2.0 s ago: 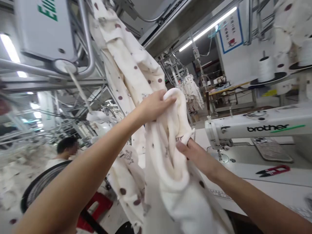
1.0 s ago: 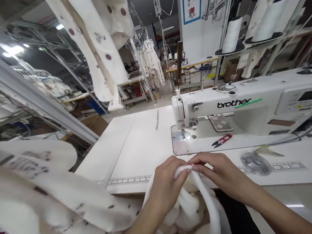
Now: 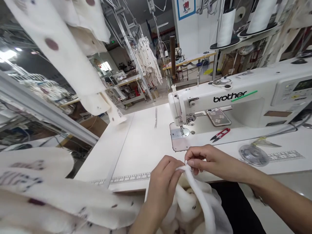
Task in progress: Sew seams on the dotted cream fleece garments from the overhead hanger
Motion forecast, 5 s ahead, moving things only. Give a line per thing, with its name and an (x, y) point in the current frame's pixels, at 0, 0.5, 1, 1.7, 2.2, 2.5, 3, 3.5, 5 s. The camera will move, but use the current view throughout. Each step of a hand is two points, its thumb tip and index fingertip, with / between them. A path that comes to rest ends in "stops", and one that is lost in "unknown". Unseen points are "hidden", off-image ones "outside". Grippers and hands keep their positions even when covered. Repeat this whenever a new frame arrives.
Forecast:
dotted cream fleece garment: (190, 205) (192, 202) (183, 193) (181, 172) (186, 171) (187, 168) (186, 166) (187, 171) (187, 169)
left hand: (180, 167)/(186, 169) (180, 170)/(188, 170) (179, 157)/(181, 148) (183, 135)/(181, 137) (180, 132)/(181, 134) (179, 131)/(181, 132) (178, 131)/(180, 132) (178, 131)/(179, 132) (177, 129)/(177, 130)
right hand: (187, 162)/(189, 170) (184, 165)/(190, 169) (185, 152)/(184, 161) (184, 135)/(186, 139) (187, 131)/(188, 132) (188, 130)/(189, 131) (188, 130)/(189, 133) (189, 130)/(188, 132) (189, 124)/(188, 128)

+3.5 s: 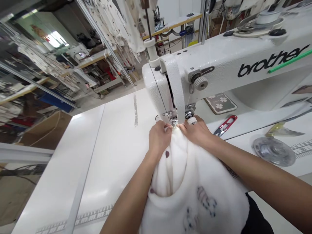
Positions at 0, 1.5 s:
right hand: (183, 126)/(182, 128) (185, 119)/(182, 124)

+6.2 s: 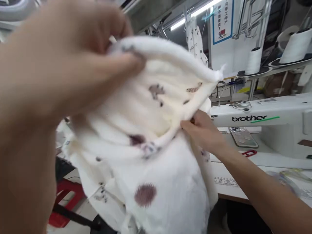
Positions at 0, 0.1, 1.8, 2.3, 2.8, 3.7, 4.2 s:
dotted cream fleece garment: (154, 146) (150, 159) (188, 165) (195, 172) (202, 178) (207, 174) (206, 179)
right hand: (180, 125)/(180, 123) (193, 144)/(183, 136) (188, 156)/(193, 164) (195, 148)/(193, 154) (205, 144)/(207, 147) (209, 142)/(208, 143) (208, 141)/(209, 145)

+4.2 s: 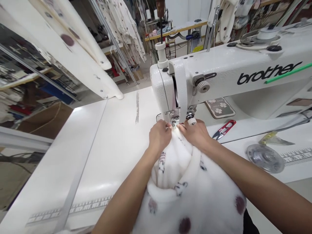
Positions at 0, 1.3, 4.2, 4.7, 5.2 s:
right hand: (182, 125)/(183, 130) (186, 119)/(184, 125) unknown

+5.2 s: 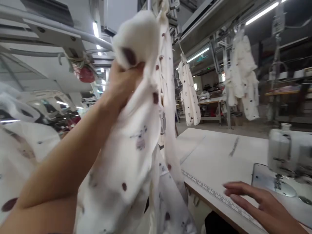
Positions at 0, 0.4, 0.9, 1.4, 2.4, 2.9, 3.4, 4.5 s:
dotted cream fleece garment: (129, 150) (223, 168) (255, 220) (262, 216) (255, 200) (261, 210) (267, 221) (268, 227)
left hand: (145, 65)/(144, 63) (252, 78)/(239, 85) (259, 189)/(258, 190) (257, 183)/(262, 185) (264, 171)/(268, 166) (271, 170)/(269, 174) (270, 171)/(273, 174) (268, 168)/(270, 169)
right hand: (234, 196)/(227, 191) (240, 137)/(232, 130) (265, 189)/(257, 194) (268, 183)/(268, 189) (271, 175)/(262, 177) (282, 176)/(285, 184) (292, 181)/(291, 182) (289, 176)/(293, 182)

